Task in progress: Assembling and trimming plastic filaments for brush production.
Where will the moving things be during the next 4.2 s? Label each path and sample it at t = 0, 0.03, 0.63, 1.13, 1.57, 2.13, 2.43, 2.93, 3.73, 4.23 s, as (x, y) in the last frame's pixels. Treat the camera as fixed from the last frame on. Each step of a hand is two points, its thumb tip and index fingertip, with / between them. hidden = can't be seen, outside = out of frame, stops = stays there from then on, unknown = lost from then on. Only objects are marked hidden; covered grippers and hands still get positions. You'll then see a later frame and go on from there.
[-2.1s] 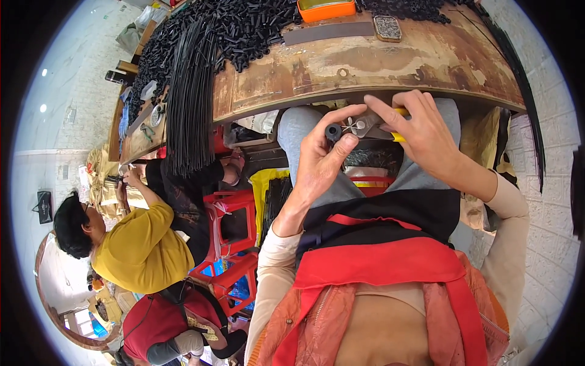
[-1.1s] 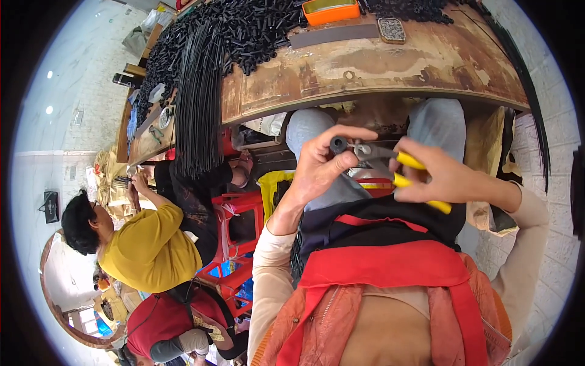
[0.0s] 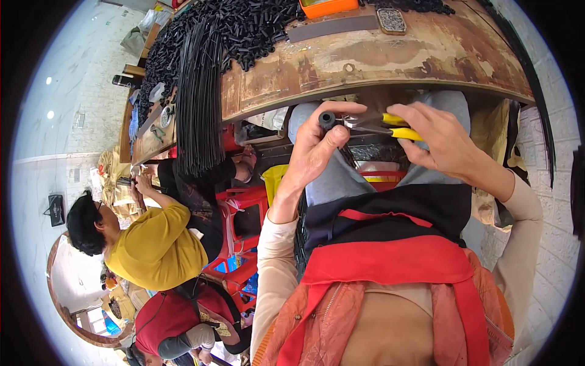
yellow-handled end-cutting pliers: (388, 126) (390, 130) (387, 142) (389, 137) (400, 46) (389, 11) (404, 12) (412, 89) (417, 92) (409, 96)
black rod bundle with plastic collar: (328, 122) (329, 124) (334, 131) (341, 123) (307, 108) (335, 106) (349, 113) (367, 116) (366, 117) (361, 117)
left hand: (348, 133)/(358, 114) (348, 132)/(358, 113) (356, 141)/(357, 127) (360, 129)/(360, 121) (283, 106)/(309, 90) (331, 100)/(351, 106) (349, 109)/(366, 110) (362, 112)/(383, 92) (359, 113)/(383, 92) (351, 110)/(378, 91)
right hand: (404, 146)/(396, 115) (405, 147)/(397, 118) (396, 160)/(387, 149) (398, 145)/(401, 138) (414, 57)/(407, 45) (400, 23)/(401, 19) (394, 25)/(391, 28) (389, 111)/(383, 112) (386, 114)/(380, 114) (378, 115)/(375, 114)

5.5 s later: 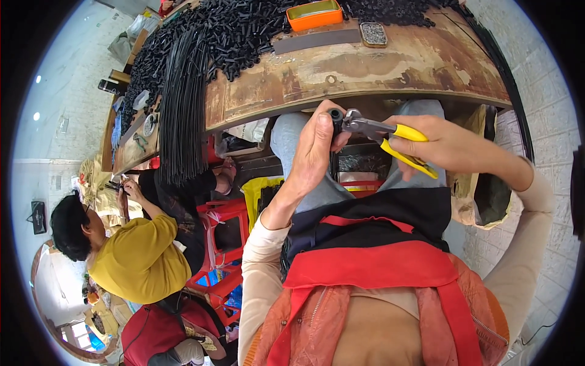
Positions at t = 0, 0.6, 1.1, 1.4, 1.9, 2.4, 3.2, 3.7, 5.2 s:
yellow-handled end-cutting pliers: (391, 139) (404, 138) (430, 66) (454, 72) stops
black rod bundle with plastic collar: (335, 123) (346, 124) (112, 119) (230, 144) (270, 217) hidden hidden hidden hidden
bundle of thin black rods: hidden hidden hidden hidden hidden hidden (505, 43) outside (218, 116)
left hand: (324, 113)/(348, 124) (340, 120)/(362, 130) (56, 95)/(65, 77) (200, 114)/(227, 127) (265, 198)/(257, 195) (267, 192)/(260, 184) (300, 157)/(300, 139) (355, 35)/(384, 51) (222, 191)/(252, 195)
right hand: (394, 144)/(390, 149) (403, 152)/(411, 157) (422, 81)/(429, 73) (467, 74)/(466, 70) (516, 81)/(522, 82) (469, 101)/(466, 93) (496, 14)/(503, 25) outside unknown

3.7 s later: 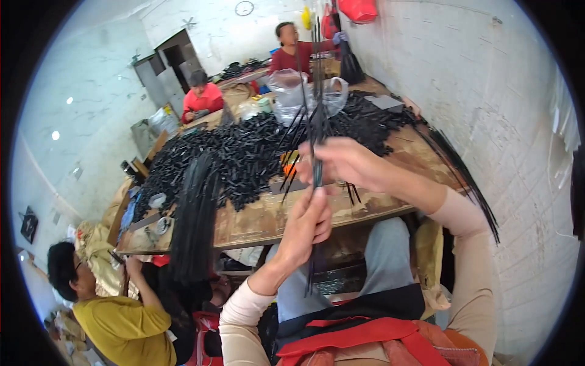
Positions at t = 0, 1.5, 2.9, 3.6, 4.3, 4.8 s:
bundle of thin black rods: (316, 165) (233, 236) (307, 208) (300, 222) (310, 214) (306, 204)
single thin black rod: hidden hidden (322, 179) (398, 175) hidden hidden
left hand: (319, 189)/(338, 196) (231, 286)/(251, 294) (314, 208)/(326, 206) (300, 228)/(316, 219) (317, 221)/(319, 207) (298, 206)/(318, 206)
right hand: (326, 149)/(312, 162) (406, 73)/(399, 74) (301, 147)/(287, 161) (387, 149)/(378, 169) (385, 147)/(383, 134) (293, 159)/(278, 167)

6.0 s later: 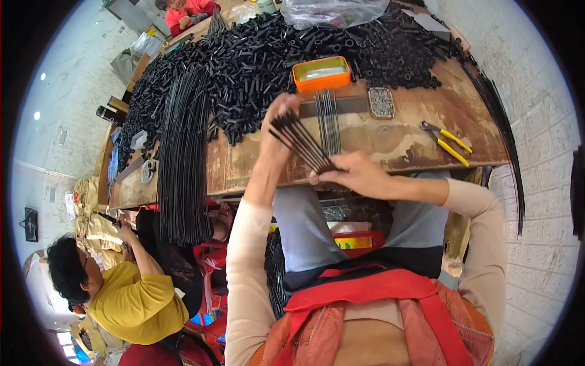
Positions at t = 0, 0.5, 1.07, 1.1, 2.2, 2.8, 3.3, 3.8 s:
bundle of thin black rods: (315, 151) (328, 154) (329, 136) (327, 135) (328, 161) (330, 167) (326, 166) (325, 170)
thin silver wire: hidden hidden hidden hidden (343, 125) (342, 138) (345, 131) (336, 140)
left hand: (292, 110)/(301, 103) (327, 177)/(331, 159) (341, 191)/(345, 160) (342, 193)/(347, 161) (329, 141)/(332, 124) (331, 146)/(334, 128) (325, 145)/(330, 126) (319, 153)/(324, 130)
right hand: (326, 180)/(318, 178) (330, 187)/(320, 175) (344, 91)/(343, 86) (340, 84)/(340, 80) (377, 139)/(343, 125) (368, 150)/(347, 131) (391, 141)/(369, 122) (390, 155)/(361, 138)

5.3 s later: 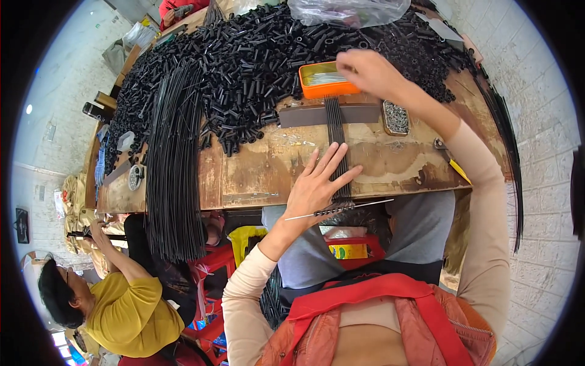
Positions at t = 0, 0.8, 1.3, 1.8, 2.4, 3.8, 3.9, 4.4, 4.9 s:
bundle of thin black rods: (337, 157) (338, 156) (339, 156) (338, 154) (337, 151) (341, 205) (342, 204) (342, 204) hidden
thin silver wire: (340, 210) (334, 204) (330, 200) (335, 198) (341, 195) (339, 303) (340, 303) (340, 303) hidden
thin silver wire: hidden (341, 96) (333, 97) (328, 97) (324, 69) (335, 104) stops
right hand: (347, 74)/(343, 70) (365, 108)/(356, 101) (350, 99)/(348, 94) (344, 93)/(342, 88) (341, 71)/(339, 70) (369, 105)/(355, 99) (368, 105)/(354, 99) (368, 105)/(355, 100) (364, 105)/(354, 101)

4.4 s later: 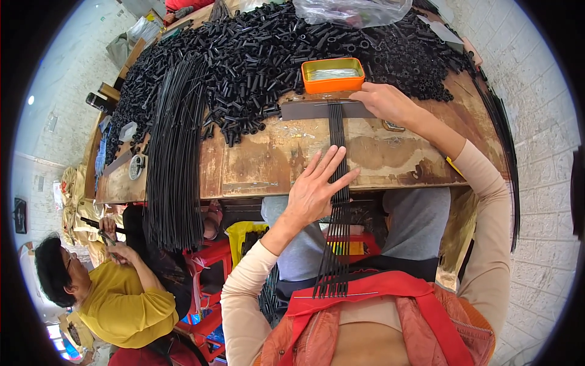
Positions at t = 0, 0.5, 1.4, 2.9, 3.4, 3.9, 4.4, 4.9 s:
bundle of thin black rods: (339, 197) hidden hidden (391, 134) (386, 197) (365, 207) (364, 199) (361, 191)
right hand: (367, 102)/(354, 97) (363, 102)/(353, 98) (351, 98)/(347, 93) (401, 156)/(398, 128) (420, 136)/(399, 163) (361, 219)/(355, 225) (352, 198)/(353, 194) (351, 201)/(353, 198)

